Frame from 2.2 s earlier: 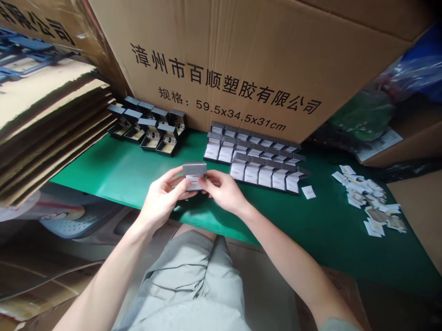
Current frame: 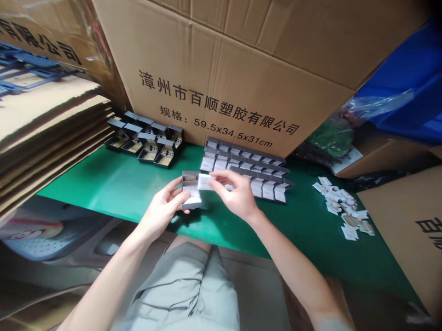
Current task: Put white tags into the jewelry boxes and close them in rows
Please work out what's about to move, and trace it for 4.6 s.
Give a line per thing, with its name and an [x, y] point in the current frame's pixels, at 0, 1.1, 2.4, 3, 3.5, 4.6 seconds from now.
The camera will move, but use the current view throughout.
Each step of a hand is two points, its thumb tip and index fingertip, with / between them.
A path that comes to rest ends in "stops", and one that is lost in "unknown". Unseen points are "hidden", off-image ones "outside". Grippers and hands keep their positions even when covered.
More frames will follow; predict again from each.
white folded tag: [206, 182] [214, 186] [198, 191] stops
right hand: [211, 184]/[210, 180] [212, 184]/[214, 176] [206, 192]/[200, 195] [205, 192]/[199, 184] [200, 198]/[196, 187] [195, 202]/[190, 196]

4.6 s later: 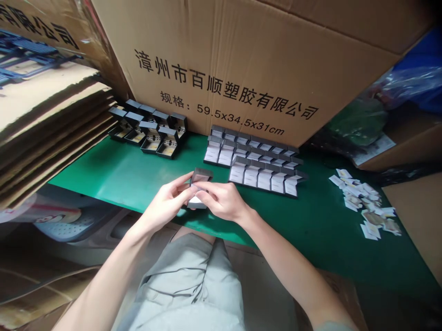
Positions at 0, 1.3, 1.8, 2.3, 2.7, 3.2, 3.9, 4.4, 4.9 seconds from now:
gray hinged jewelry box: [199, 188] [203, 190] [205, 194] [199, 190] [193, 187] [196, 195] [223, 168] [224, 166] [225, 163]
white folded tag: [200, 181] [202, 184] [205, 188] [198, 183] [192, 181] [197, 189] [223, 166] [225, 163] hidden
left hand: [197, 188]/[194, 173] [197, 186]/[197, 174] [199, 191]/[204, 180] [196, 188]/[198, 174] [193, 185]/[192, 176] [198, 191]/[199, 180] [215, 190]/[219, 181] [221, 191]/[226, 176] [171, 166]/[168, 150]
right hand: [197, 193]/[192, 187] [207, 182]/[203, 181] [206, 185]/[205, 186] [209, 184]/[204, 182] [210, 183]/[211, 187] [207, 184]/[204, 177] [229, 165]/[225, 156] [238, 163]/[228, 158] [238, 165]/[227, 162]

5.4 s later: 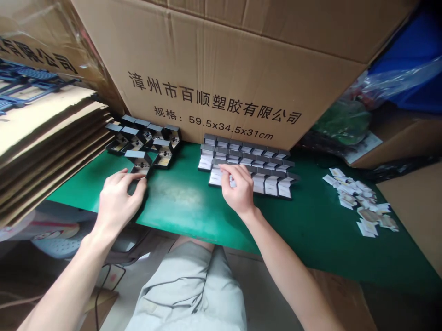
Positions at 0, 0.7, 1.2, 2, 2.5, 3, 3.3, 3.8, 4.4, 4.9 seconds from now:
gray hinged jewelry box: [139, 164] [204, 200] [199, 197] [200, 192] stops
pair of white folded tags: hidden hidden hidden hidden [343, 200] [322, 197] [290, 210] stops
white folded tag: hidden hidden hidden hidden hidden hidden hidden hidden [344, 193] [251, 196]
left hand: [149, 180]/[149, 177] [203, 214]/[196, 197] [200, 211]/[194, 181] [200, 204]/[192, 178] [199, 203]/[189, 177] [199, 204]/[194, 178] [199, 203]/[195, 177] [198, 201]/[187, 178] [198, 202]/[185, 178] [199, 203]/[190, 177]
right hand: [228, 172]/[218, 169] [205, 190]/[195, 182] [200, 197]/[201, 176] [323, 195]/[336, 189] [339, 200]/[337, 193] [333, 198]/[329, 193] [307, 202]/[301, 200] [335, 182]/[343, 171] [338, 187]/[332, 185] [254, 187]/[251, 181]

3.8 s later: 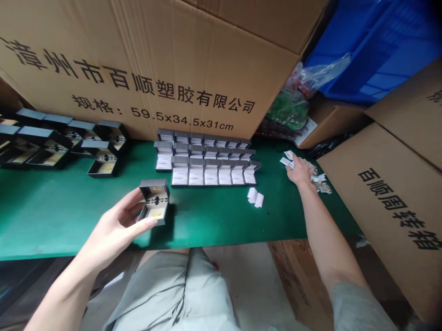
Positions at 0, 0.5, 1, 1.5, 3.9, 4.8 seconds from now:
gray hinged jewelry box: [155, 201] [155, 202] [155, 201] hidden hidden [141, 202]
white folded tag: hidden [295, 173] [215, 193] [170, 182] hidden [141, 204]
right hand: [288, 165]/[293, 155] [290, 169]/[286, 168] [217, 184]/[213, 179] [177, 184]/[175, 188] [165, 216]/[156, 215] [161, 223]/[148, 210]

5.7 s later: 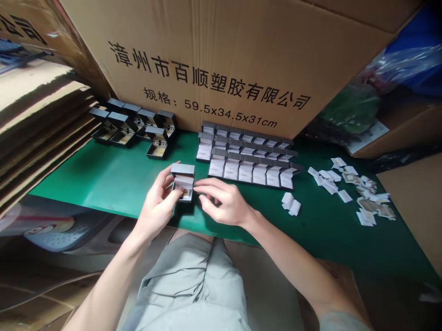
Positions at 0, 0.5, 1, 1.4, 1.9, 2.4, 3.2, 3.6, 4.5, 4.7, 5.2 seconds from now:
white folded tag: [184, 186] [187, 188] [181, 187] [182, 189] [180, 189] [188, 184] [193, 176] [188, 181] [185, 190] stops
right hand: [202, 197]/[194, 192] [191, 196]/[186, 181] [186, 189]/[184, 190] [187, 192]/[184, 193] [187, 192]/[181, 190] [196, 185]/[183, 177] [195, 177]/[196, 177] [192, 184]/[190, 185] [195, 190]/[191, 191] [193, 190]/[190, 189] [189, 194]/[188, 191]

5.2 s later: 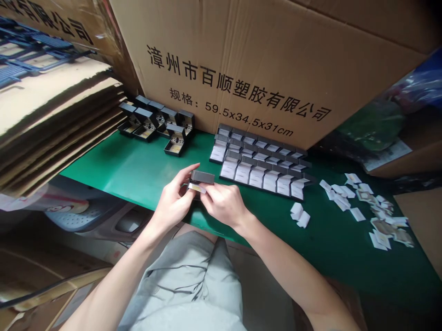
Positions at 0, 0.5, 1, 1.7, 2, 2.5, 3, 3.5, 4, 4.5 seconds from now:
gray hinged jewelry box: [201, 182] [200, 183] [194, 180] [197, 180] [197, 180] [199, 181] [202, 182] [192, 183] [202, 191] [202, 194]
left hand: [197, 187]/[198, 165] [198, 189]/[199, 167] [197, 182]/[193, 162] [197, 183]/[192, 162] [194, 183]/[193, 162] [194, 186]/[194, 164] [196, 187]/[197, 166] [200, 185]/[193, 166] [203, 191]/[203, 172] [202, 195]/[206, 181]
right hand: [201, 191]/[200, 188] [203, 189]/[202, 191] [201, 189]/[199, 189] [197, 191]/[193, 187] [197, 191]/[194, 178] [194, 193]/[193, 179] [198, 189]/[194, 179] [196, 188]/[206, 173] [205, 189]/[201, 186] [206, 195]/[199, 186]

